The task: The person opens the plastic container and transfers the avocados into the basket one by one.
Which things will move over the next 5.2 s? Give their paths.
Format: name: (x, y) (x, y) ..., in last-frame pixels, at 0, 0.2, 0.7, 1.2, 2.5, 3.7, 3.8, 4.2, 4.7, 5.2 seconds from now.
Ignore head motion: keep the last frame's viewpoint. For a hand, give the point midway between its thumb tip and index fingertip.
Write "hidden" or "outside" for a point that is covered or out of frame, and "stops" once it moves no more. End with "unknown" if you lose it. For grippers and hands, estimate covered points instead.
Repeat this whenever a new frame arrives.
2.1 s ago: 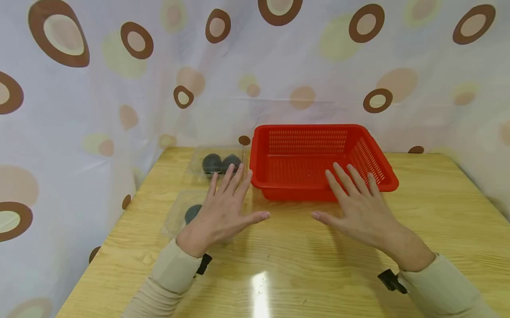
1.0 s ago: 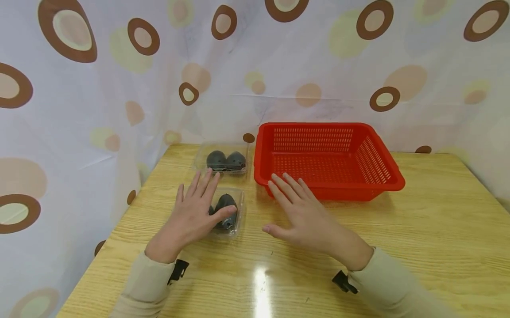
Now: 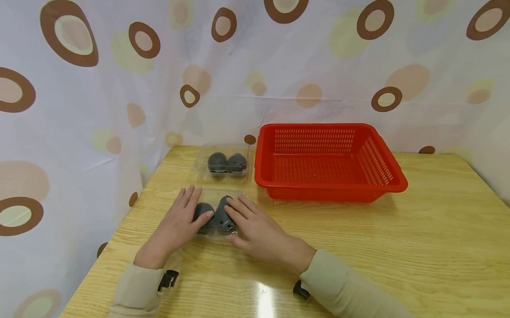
clear plastic clamshell container: (214, 215) (215, 215) (219, 217) (232, 220) (267, 226) (294, 224) (296, 224) stops
dark green avocado: (225, 214) (225, 214) (231, 215) (246, 218) (282, 225) (308, 223) (310, 223) (314, 225) stops
dark green avocado: (204, 217) (204, 217) (211, 219) (224, 222) (258, 228) (285, 224) (287, 225) (291, 225) (290, 228) (288, 232)
right hand: (233, 219) (234, 220) (240, 222) (254, 226) (292, 232) (320, 231) (321, 231) (327, 232) stops

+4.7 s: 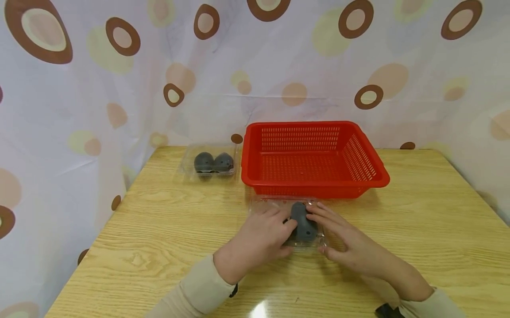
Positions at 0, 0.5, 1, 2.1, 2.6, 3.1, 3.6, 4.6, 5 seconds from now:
left hand: (297, 236) (294, 232) (292, 232) (295, 223) (294, 223) (302, 205) (293, 202) (278, 231) (280, 229)
right hand: (315, 229) (313, 226) (319, 226) (323, 225) (324, 227) (325, 230) (326, 232) (329, 226) (306, 224)

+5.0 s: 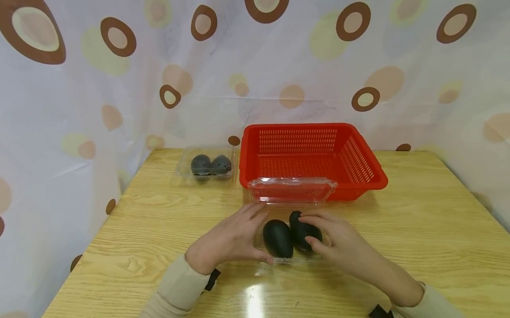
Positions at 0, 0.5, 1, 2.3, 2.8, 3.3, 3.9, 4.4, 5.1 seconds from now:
dark green avocado: (305, 231) (300, 235) (297, 236) (324, 227) (342, 224) (347, 210) (352, 188) (340, 170) (328, 169)
right hand: (305, 227) (296, 232) (292, 235) (312, 222) (329, 219) (335, 205) (340, 186) (329, 170) (320, 170)

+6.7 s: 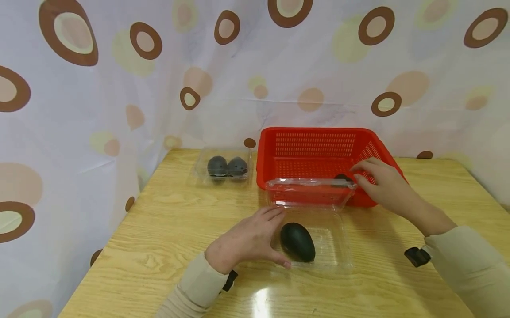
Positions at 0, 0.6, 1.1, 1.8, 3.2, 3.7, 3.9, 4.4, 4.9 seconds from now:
right hand: (354, 175) (363, 193) (369, 208) (339, 228) (297, 235) (298, 234) (296, 235) (292, 241) (292, 243)

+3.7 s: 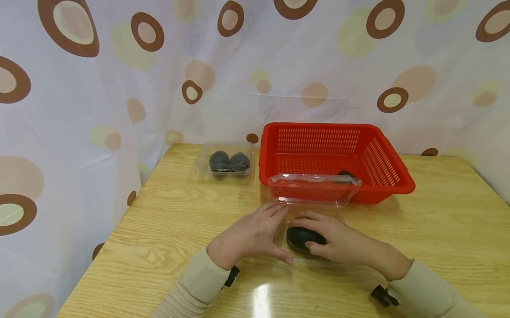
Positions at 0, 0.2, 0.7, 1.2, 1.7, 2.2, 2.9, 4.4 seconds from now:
dark green avocado: (305, 238) (304, 239) (305, 239) (305, 241) (315, 240) (322, 240) (340, 241) (384, 225)
right hand: (301, 231) (299, 232) (295, 237) (295, 240) (303, 239) (309, 239) (324, 240) (364, 223)

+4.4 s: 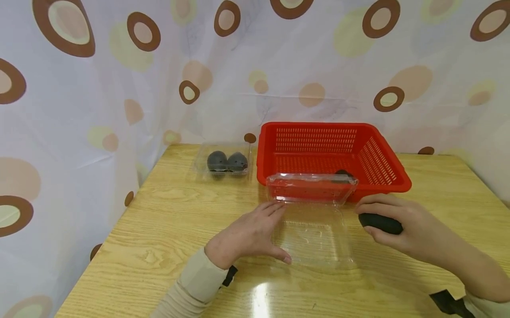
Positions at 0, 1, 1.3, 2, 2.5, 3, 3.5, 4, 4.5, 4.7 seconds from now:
dark green avocado: (381, 223) (382, 199) (383, 194) (379, 176) (368, 167) (362, 168) (358, 169) (361, 175) (357, 180) (357, 180)
right hand: (362, 221) (363, 199) (365, 194) (362, 176) (353, 168) (349, 169) (347, 168) (349, 171) (351, 170) (355, 172)

